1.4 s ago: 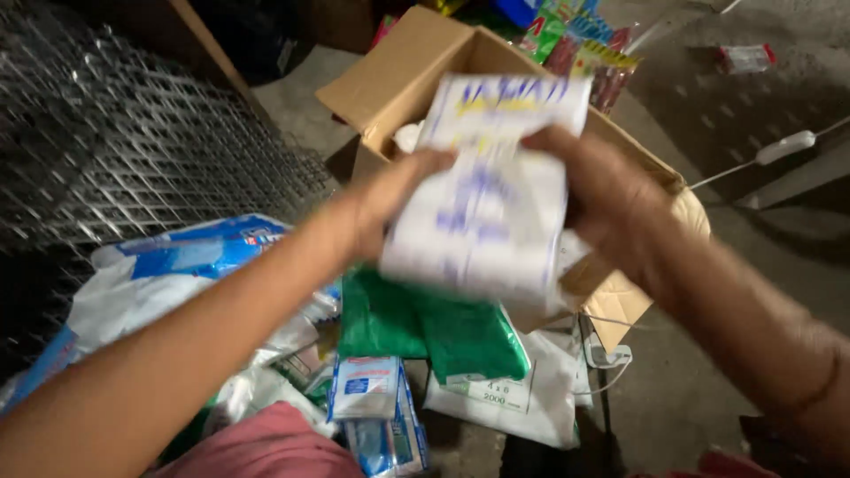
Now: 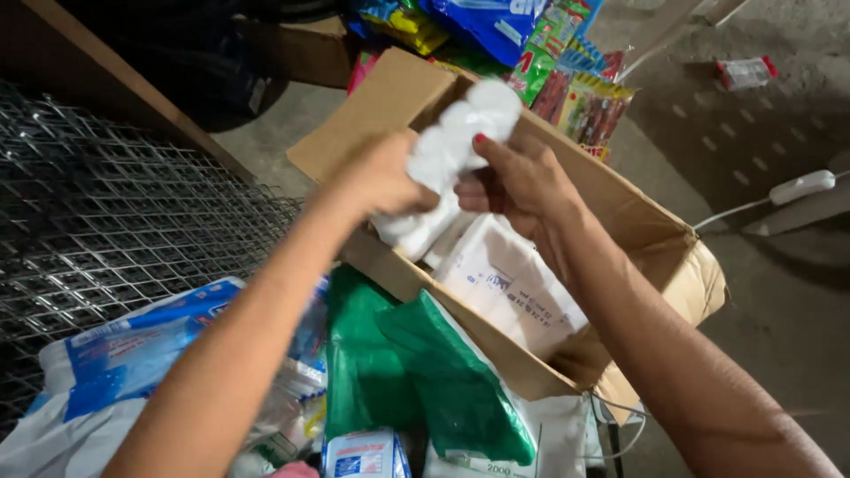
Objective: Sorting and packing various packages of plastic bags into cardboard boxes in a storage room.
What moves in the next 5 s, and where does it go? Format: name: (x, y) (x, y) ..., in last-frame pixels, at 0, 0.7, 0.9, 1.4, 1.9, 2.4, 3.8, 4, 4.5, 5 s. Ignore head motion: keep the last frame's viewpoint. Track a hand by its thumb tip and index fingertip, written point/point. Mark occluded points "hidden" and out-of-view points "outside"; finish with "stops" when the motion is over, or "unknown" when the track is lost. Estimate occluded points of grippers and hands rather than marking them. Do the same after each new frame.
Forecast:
large clear-wrapped pack of white bag rolls: (445, 162) (454, 185) (550, 322) stops
small pack of white bag rolls with blue label: (511, 288) (523, 295) (514, 289) (522, 258) (519, 240) (421, 243) (267, 311) (285, 325) (338, 315) (360, 317)
left hand: (433, 208)/(420, 162) (413, 203)/(391, 153) (469, 227)/(456, 175) (484, 247)/(466, 218) (478, 224)/(459, 206) (368, 232)/(363, 181) (189, 328)/(204, 271) (227, 300)/(242, 262) (272, 266)/(289, 241) (311, 290)/(325, 244)
right hand: (483, 138)/(479, 153) (543, 249)/(555, 234) (556, 307)/(549, 273) (571, 273)/(566, 241) (556, 214)/(561, 220) (464, 205)/(468, 139) (341, 315)/(394, 254) (352, 333)/(406, 284) (424, 366)/(436, 297) (496, 468)/(507, 461)

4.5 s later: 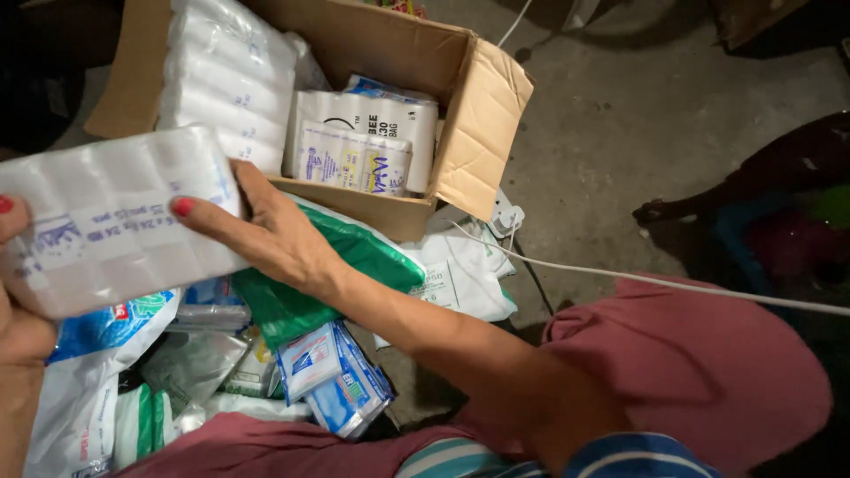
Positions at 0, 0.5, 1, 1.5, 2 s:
small pack of white bag rolls with blue label: (117, 219) (142, 211) (171, 236) (258, 238) (169, 240)
green plastic bag pack: (352, 252) (352, 252) (352, 252) (357, 301) hidden
flat white 4x6 bag pack with green label: (445, 281) (445, 281) (436, 291) (408, 336) (258, 357)
left hand: (28, 209)/(50, 189) (57, 201)/(55, 161) (95, 222)/(99, 196) (204, 221)/(202, 190) (84, 231)/(83, 202)
right hand: (185, 206)/(209, 166) (387, 295)/(396, 286) (448, 269)/(445, 227) (422, 359)/(427, 342) (309, 343)/(303, 303)

